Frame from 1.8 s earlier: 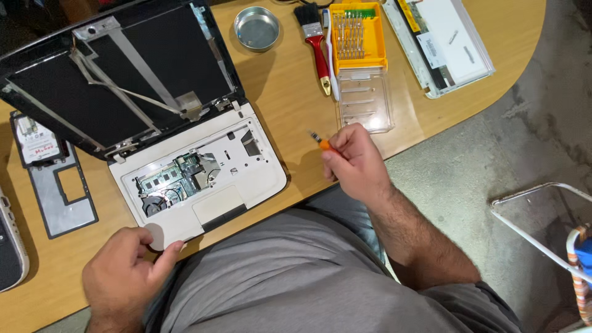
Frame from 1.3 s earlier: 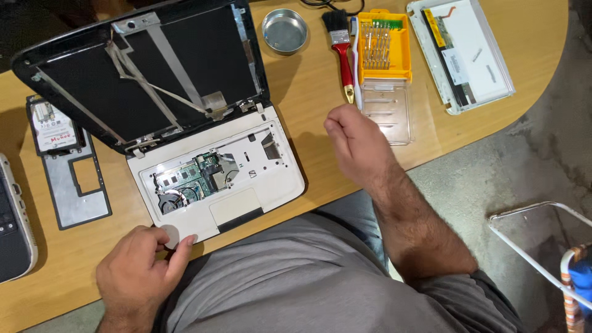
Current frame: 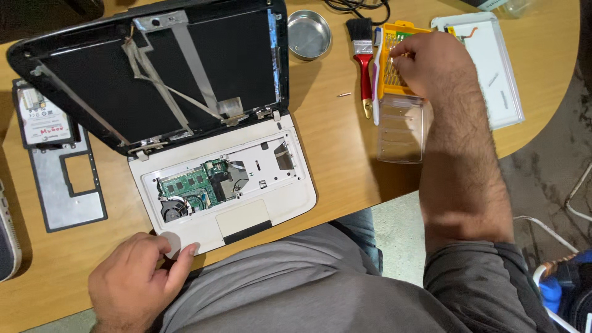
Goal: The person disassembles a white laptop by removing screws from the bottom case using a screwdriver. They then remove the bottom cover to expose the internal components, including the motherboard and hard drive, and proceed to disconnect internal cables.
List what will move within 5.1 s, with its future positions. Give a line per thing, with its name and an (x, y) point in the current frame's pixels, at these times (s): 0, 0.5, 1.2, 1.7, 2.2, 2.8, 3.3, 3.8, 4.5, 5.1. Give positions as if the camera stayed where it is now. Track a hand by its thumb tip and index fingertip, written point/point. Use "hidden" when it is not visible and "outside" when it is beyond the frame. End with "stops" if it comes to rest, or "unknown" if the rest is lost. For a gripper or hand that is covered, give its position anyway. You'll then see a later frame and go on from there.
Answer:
orange and red screwdriver: hidden hidden hidden (277, 316) (279, 290) (280, 304) (349, 274) (326, 245) (325, 244) (321, 244)
small silver screwdriver bit: hidden hidden hidden hidden (251, 287) (259, 310) (308, 249) (292, 235) (291, 231) (292, 228)
left hand: (189, 244)/(165, 256) (189, 244)/(168, 253) (253, 272)/(258, 260) (230, 270)/(232, 266) (245, 289)/(248, 281) (254, 317)/(253, 314) (260, 279)/(255, 230) (252, 250)/(258, 208) (250, 244)/(248, 200) (248, 242)/(237, 207)
right hand: (399, 60)/(395, 57) (401, 63)/(399, 67) (254, 276)/(251, 278) (275, 325)/(271, 312) (279, 294)/(266, 278) (283, 307)/(279, 292) (334, 280)/(332, 267) (317, 244)/(317, 239) (317, 248)/(317, 239) (311, 245)/(311, 240)

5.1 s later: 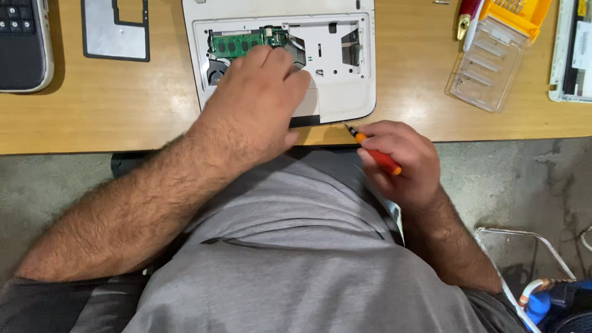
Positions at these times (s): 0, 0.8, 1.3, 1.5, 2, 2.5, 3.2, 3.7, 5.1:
orange and red screwdriver: (374, 152) (400, 193) (421, 183) (439, 172) outside outside outside outside outside
left hand: (291, 134)/(293, 87) (369, 186)/(357, 186) (381, 165)/(377, 162) (382, 166)/(389, 145) (253, 17)/(244, 13) (257, 45)/(255, 28) (259, 44)/(258, 29) (266, 34)/(261, 23) outside
right hand: (362, 150)/(364, 146) (367, 185)/(367, 186) (386, 161)/(383, 157) (404, 151)/(398, 145) outside outside outside outside outside

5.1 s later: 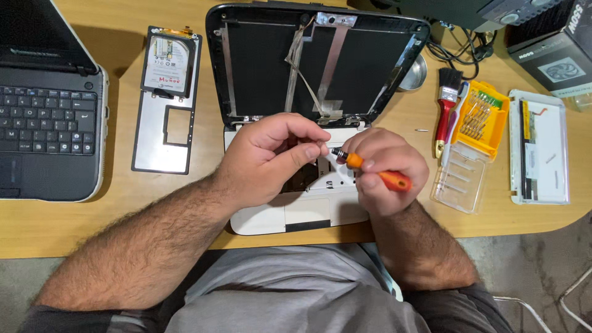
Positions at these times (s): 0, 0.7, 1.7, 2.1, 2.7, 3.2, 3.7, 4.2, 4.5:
orange and red screwdriver: (372, 169) (365, 180) (520, 112) (498, 105) (510, 106) (544, 121) (513, 116) stops
small silver screwdriver bit: (329, 150) (325, 161) (492, 113) (487, 111) (479, 110) hidden hidden hidden hidden
left hand: (320, 148)/(326, 138) (323, 164)/(324, 157) (318, 173)/(316, 156) (314, 173)/(312, 157) (312, 177)/(309, 165) (262, 180)/(266, 166) (286, 184)/(291, 165) (271, 186)/(277, 169) (276, 185)/(280, 168)
right hand: (365, 176)/(366, 167) (370, 192)/(358, 184) (505, 113)/(498, 114) (488, 106)/(481, 108) (490, 102)/(484, 101) (523, 117)/(519, 114) (495, 113)/(489, 107) (493, 114)/(488, 112) (495, 116)/(488, 114)

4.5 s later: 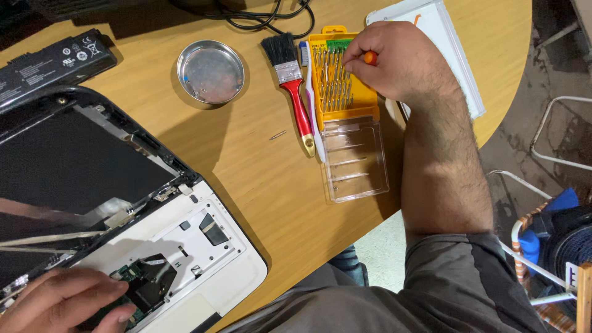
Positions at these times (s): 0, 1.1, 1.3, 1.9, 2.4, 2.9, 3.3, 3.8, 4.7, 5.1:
orange and red screwdriver: (370, 57) (366, 71) (367, 71) (343, 77) (343, 76) (385, 141) (365, 165) (389, 168) (377, 282) outside
yellow bit case with clear lid: (346, 113) (346, 113) (346, 113) (346, 113) (346, 113) (346, 113) (349, 111) (366, 110) (300, 193) (196, 284)
left hand: (131, 305)/(126, 281) (129, 313)/(129, 282) (133, 309)/(129, 285) (140, 310)/(131, 283) (139, 308)/(131, 285) (139, 305)/(131, 293) (137, 317)/(130, 296) (137, 325)/(132, 305) outside outside/(178, 306)
right hand: (354, 64)/(347, 64) (357, 87)/(350, 80) (356, 87)/(349, 80) (332, 81)/(325, 84) (331, 84)/(324, 84) (334, 162)/(379, 98) (318, 185)/(387, 117) (352, 177)/(415, 127) (325, 302)/(386, 204) outside/(246, 312)

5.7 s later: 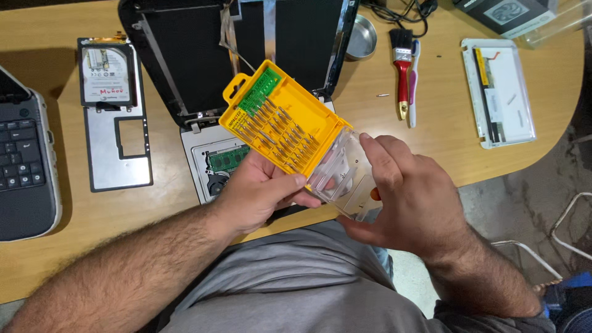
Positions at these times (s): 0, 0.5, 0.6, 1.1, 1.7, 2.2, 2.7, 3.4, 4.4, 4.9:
orange and red screwdriver: (376, 194) (374, 190) (377, 188) (402, 111) (368, 105) (364, 107) (366, 108) (365, 110) (369, 114) (369, 114)
yellow bit case with clear lid: (307, 146) (302, 140) (300, 140) (313, 146) (312, 146) (313, 149) (311, 147) (314, 147) (319, 153) (317, 152)
left hand: (309, 179)/(319, 156) (309, 180)/(320, 159) (310, 181)/(318, 161) (311, 187)/(321, 172) (311, 183)/(323, 157) (306, 185)/(315, 170) (307, 187)/(315, 171) (314, 189)/(323, 159) (313, 190)/(327, 165) (315, 191)/(327, 166)
right hand: (345, 216)/(362, 137) (335, 223)/(352, 138) (337, 226)/(355, 137) (364, 126)/(353, 103) (334, 116)/(329, 106) (333, 112)/(327, 107) (334, 112)/(327, 108) (338, 110)/(328, 109) (339, 114)/(331, 112) (337, 116)/(330, 112)

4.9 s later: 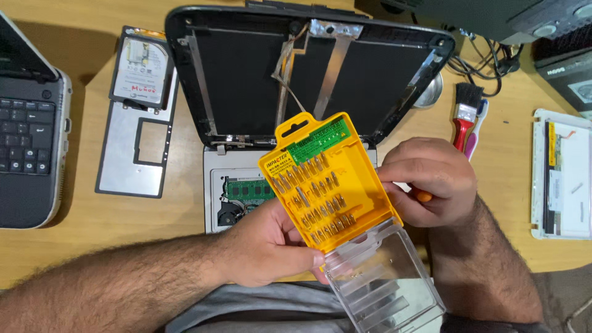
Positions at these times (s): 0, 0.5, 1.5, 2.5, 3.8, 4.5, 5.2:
orange and red screwdriver: (421, 194) (436, 205) (433, 208) (433, 208) (443, 204) (422, 241) (410, 235)
left hand: (335, 267)/(355, 239) (325, 264)/(350, 236) (332, 268)/(352, 241) (336, 265)/(353, 241) (330, 260)/(345, 247) (328, 263)/(346, 255) (330, 263)/(350, 241)
right hand: (381, 185)/(374, 176) (391, 189)/(381, 181) (386, 192)/(381, 183) (384, 194)/(382, 184) (455, 257)/(441, 230) (375, 224)/(377, 218) (364, 228)/(361, 216)

